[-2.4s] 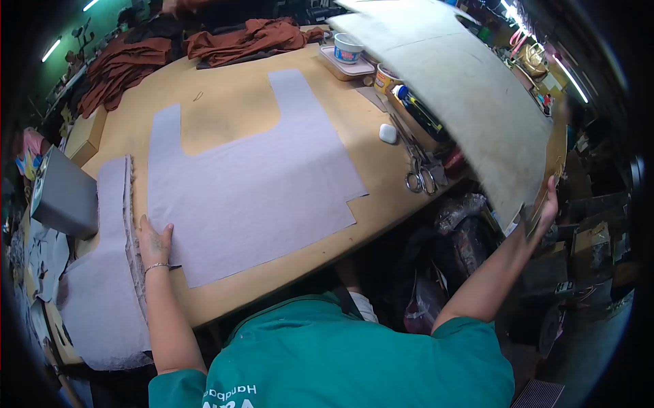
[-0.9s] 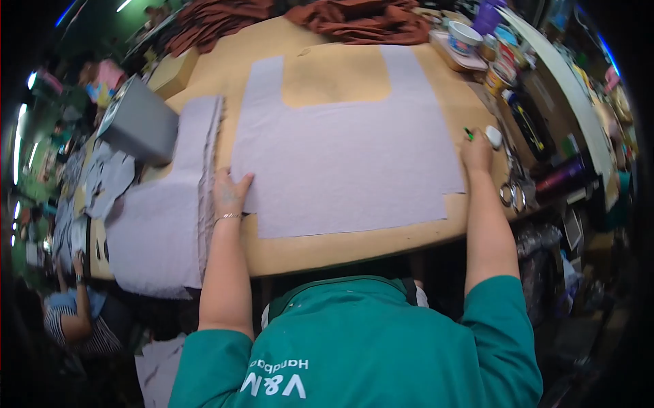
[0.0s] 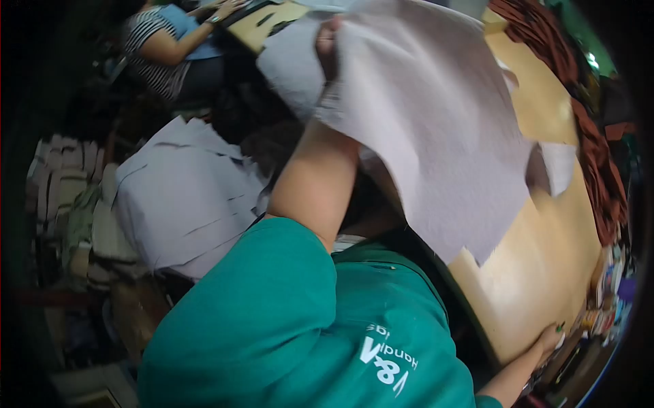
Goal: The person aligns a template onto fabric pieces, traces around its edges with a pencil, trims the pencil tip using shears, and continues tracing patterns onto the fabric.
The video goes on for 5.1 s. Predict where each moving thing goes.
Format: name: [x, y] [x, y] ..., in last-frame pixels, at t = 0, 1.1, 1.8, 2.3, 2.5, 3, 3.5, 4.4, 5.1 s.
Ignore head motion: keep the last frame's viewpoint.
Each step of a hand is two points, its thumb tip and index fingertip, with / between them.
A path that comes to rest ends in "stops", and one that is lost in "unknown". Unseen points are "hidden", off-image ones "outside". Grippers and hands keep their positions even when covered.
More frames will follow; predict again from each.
lilac bag-shaped fabric piece: [291, 61] [291, 61] [291, 61] [391, 77] [391, 77] [388, 76] [368, 18] [517, 278] [527, 253]
green mechanical pencil: [560, 327] [558, 326] [554, 330] [553, 330] [553, 330] [553, 331] [551, 330] [555, 336] [528, 337]
left hand: [339, 17]/[369, 10] [93, 152]/[93, 153] [466, 109]/[456, 97] [460, 101]/[455, 98] [464, 99]/[456, 93] [462, 90]/[445, 88] [403, 7]/outside [519, 213]/[518, 191] [490, 153]/[480, 127]
right hand: [558, 323]/[556, 327] [556, 321]/[555, 328] [554, 324]/[552, 329] [554, 324]/[552, 330] [553, 325]/[552, 330] [553, 324]/[552, 330] [553, 324]/[551, 329] [562, 323]/[553, 332] [527, 328]/[530, 340]

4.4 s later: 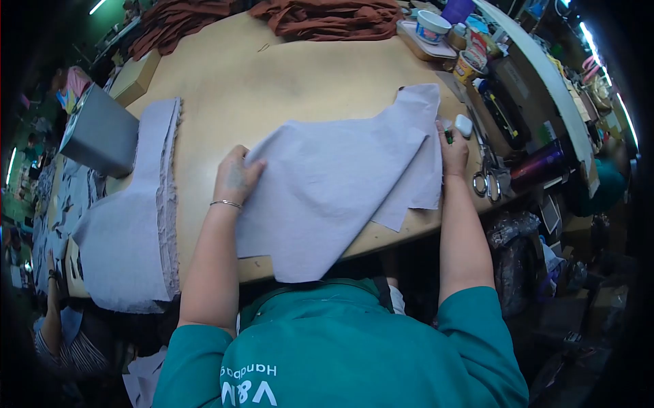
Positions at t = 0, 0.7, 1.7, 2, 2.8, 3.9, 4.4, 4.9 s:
stiff off-white bag pattern template: [552, 87] [552, 87] [552, 87] [552, 87] [552, 87] [546, 77] [563, 78] [311, 215]
lilac bag-shaped fabric piece: [337, 184] [311, 167] outside [269, 87] [306, 175] [297, 108] stops
green mechanical pencil: [449, 136] [423, 182] hidden [456, 65] [443, 166] hidden hidden [484, 180]
left hand: [263, 163]/[246, 154] [201, 173]/[178, 173] unknown
right hand: [436, 124]/[444, 135] [410, 181]/[429, 178] outside [421, 69]/[432, 56] [424, 174]/[437, 159] [600, 163]/[592, 155] [630, 201]/[624, 184] [469, 175]/[464, 165]

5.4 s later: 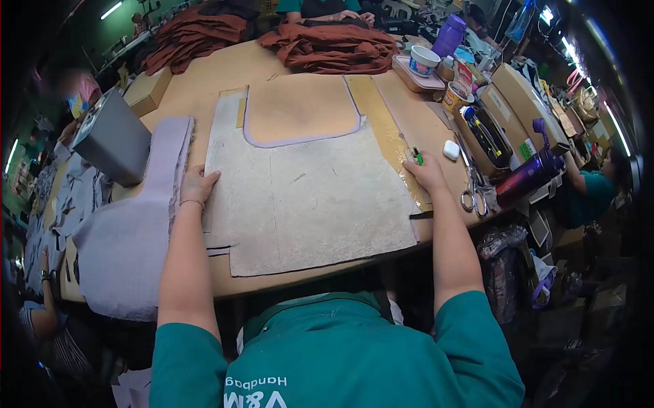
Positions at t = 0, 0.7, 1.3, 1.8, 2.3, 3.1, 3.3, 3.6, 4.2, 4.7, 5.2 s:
stiff off-white bag pattern template: [312, 194] [314, 197] [312, 195] [305, 190] [306, 195] [299, 195] [298, 194] [298, 197] [303, 190] stops
left hand: [217, 173]/[209, 169] [224, 201]/[201, 196] [223, 192]/[204, 188] [213, 179]/[197, 171] [215, 181]/[199, 174] [214, 193]/[196, 184] [214, 193]/[198, 184] [213, 192]/[200, 183] [214, 189]/[200, 172] [215, 193]/[201, 178] [216, 194]/[201, 179]

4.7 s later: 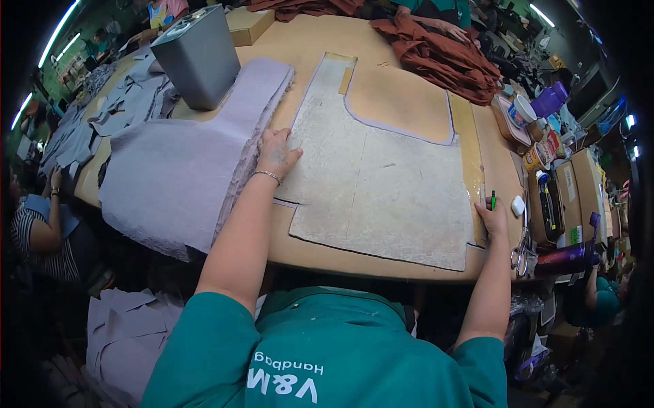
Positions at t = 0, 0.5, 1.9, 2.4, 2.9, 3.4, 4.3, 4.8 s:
green mechanical pencil: [494, 201] [493, 201] [491, 200] [490, 198] [495, 200] [318, 190] [307, 191] [356, 197]
left hand: [298, 153]/[288, 132] [299, 154]/[287, 132] [297, 150]/[285, 129] [296, 149]/[284, 128] [295, 167]/[293, 130] [273, 187]/[293, 140] stops
right hand: [476, 204]/[485, 201] [476, 204]/[485, 202] [473, 204]/[484, 201] [473, 201]/[485, 199] [480, 199]/[488, 197] [306, 189]/[308, 191] [290, 198]/[298, 195] [336, 199]/[342, 199]

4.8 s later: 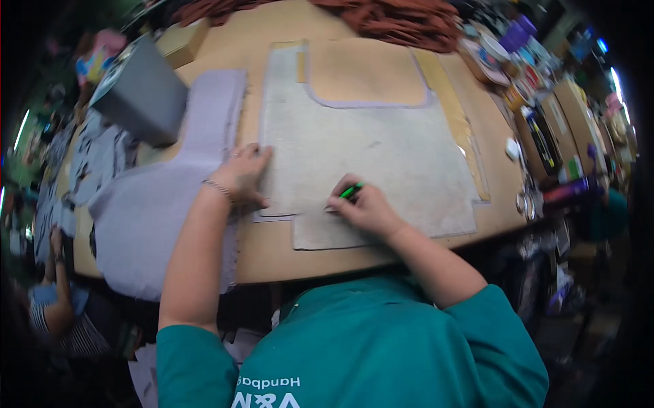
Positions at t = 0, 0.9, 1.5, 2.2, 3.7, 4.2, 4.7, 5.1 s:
stiff off-white bag pattern template: [368, 163] [411, 171] [396, 166] [349, 161] [329, 156] [323, 154] [317, 152] [325, 148]
green mechanical pencil: [348, 193] [503, 193] [527, 205] [244, 168] [242, 152] [244, 186] [266, 60] [302, 21]
left hand: [259, 205]/[266, 147] [461, 214]/[470, 203] [460, 195]/[465, 182] [346, 149]/[330, 121] [346, 138]/[335, 119] unknown
right hand: [329, 202]/[335, 198] [491, 194]/[493, 195] [522, 199]/[522, 202] [244, 184]/[247, 174] [240, 165]/[245, 158] [243, 201]/[248, 191] [260, 71]/[266, 67] [294, 21]/[297, 23]

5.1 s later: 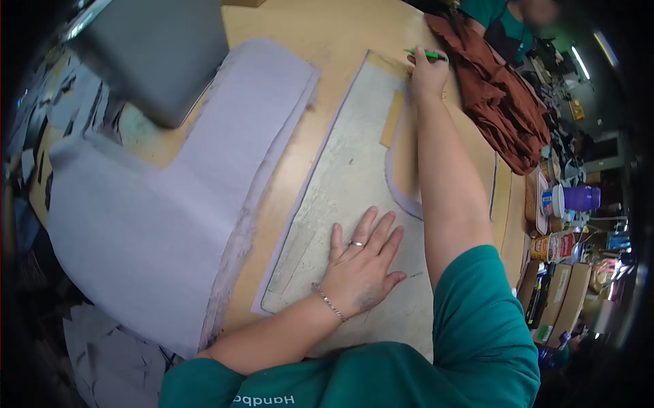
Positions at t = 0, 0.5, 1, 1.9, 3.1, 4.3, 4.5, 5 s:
stiff off-white bag pattern template: [378, 275] [382, 256] [385, 253] hidden [379, 275] [385, 266] [380, 271] [378, 274]
green mechanical pencil: [427, 54] [430, 77] [389, 44] [430, 76] [509, 170] [402, 168] [439, 233] [509, 173]
left hand: [399, 276]/[398, 231] [400, 88]/[398, 73] [395, 91]/[394, 75] unknown
right hand: [418, 46]/[419, 51] [422, 69]/[426, 75] [378, 43]/[384, 45] [419, 72]/[424, 75] [501, 171]/[504, 171] [398, 168]/[403, 161] [430, 228]/[436, 224] [501, 173]/[506, 171]

